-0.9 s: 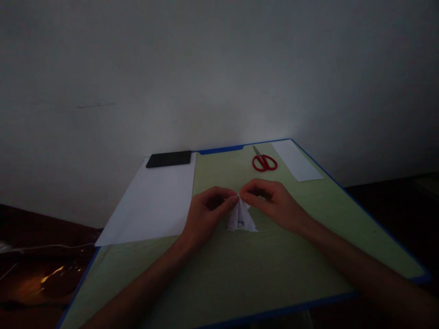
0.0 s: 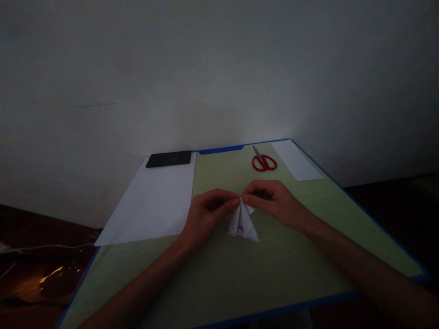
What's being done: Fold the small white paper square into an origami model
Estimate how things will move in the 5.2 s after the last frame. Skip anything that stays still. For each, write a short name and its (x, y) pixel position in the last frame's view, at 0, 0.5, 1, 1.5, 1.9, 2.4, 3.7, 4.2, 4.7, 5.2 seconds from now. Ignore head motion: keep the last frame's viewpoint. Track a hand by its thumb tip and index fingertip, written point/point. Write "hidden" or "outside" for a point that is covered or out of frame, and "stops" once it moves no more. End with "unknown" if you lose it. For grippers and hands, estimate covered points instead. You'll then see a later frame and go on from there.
folded white paper origami model: (242, 220) (242, 220) (241, 220) (242, 221) (243, 223) (245, 221) (229, 202) (235, 196) (233, 198) (231, 198)
left hand: (240, 203)/(238, 201) (239, 202)/(237, 200) (240, 202)/(238, 200) (240, 203)/(239, 201) (242, 204)/(240, 203) (241, 202)/(240, 204) (222, 187)/(221, 190) (225, 188)/(222, 186) (234, 204)/(230, 189) (235, 202)/(227, 186)
right hand: (242, 199)/(244, 203) (242, 198)/(243, 202) (242, 198)/(243, 202) (241, 199)/(244, 203) (243, 200)/(246, 205) (242, 200)/(240, 200) (235, 208)/(234, 208) (241, 198)/(240, 199) (239, 196)/(237, 190) (239, 198)/(237, 191)

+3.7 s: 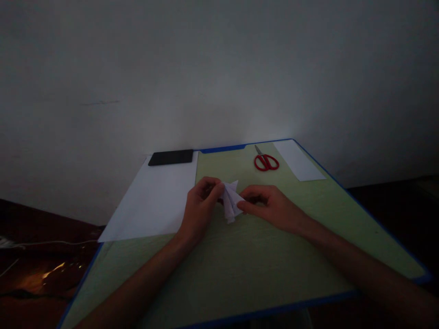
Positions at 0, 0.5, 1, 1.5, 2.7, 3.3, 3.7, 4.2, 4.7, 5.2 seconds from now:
left hand: (225, 185)/(223, 188) (227, 186)/(224, 184) (236, 202)/(232, 187) (237, 200)/(229, 184) (229, 186)/(224, 183) (232, 188)/(232, 186) (236, 191)/(234, 191) stops
right hand: (238, 206)/(236, 206) (243, 196)/(242, 197) (242, 194)/(239, 188) (241, 196)/(239, 189) (241, 197)/(235, 194) (238, 209)/(239, 208) (238, 210)/(242, 212) (238, 212)/(245, 213) stops

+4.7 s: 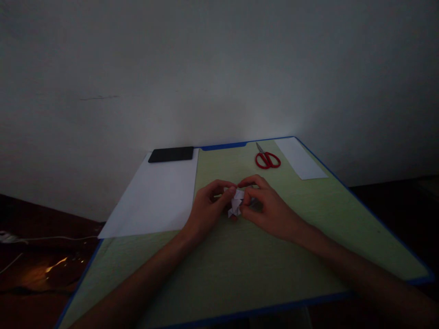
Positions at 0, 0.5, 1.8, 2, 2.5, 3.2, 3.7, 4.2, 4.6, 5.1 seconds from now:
left hand: (238, 189)/(236, 191) (236, 189)/(235, 191) (241, 202)/(239, 183) (241, 200)/(238, 182) (238, 198)/(238, 183) (240, 199)/(239, 184) (244, 207)/(240, 183) (244, 207)/(239, 184) (244, 205)/(238, 184) (238, 200)/(234, 182)
right hand: (238, 210)/(247, 211) (239, 210)/(247, 211) (245, 202)/(248, 205) (245, 201)/(247, 203) (246, 202)/(247, 204) (246, 202)/(250, 204) (246, 200)/(248, 203) (246, 200)/(248, 203) (245, 199)/(245, 203) (245, 203)/(238, 195)

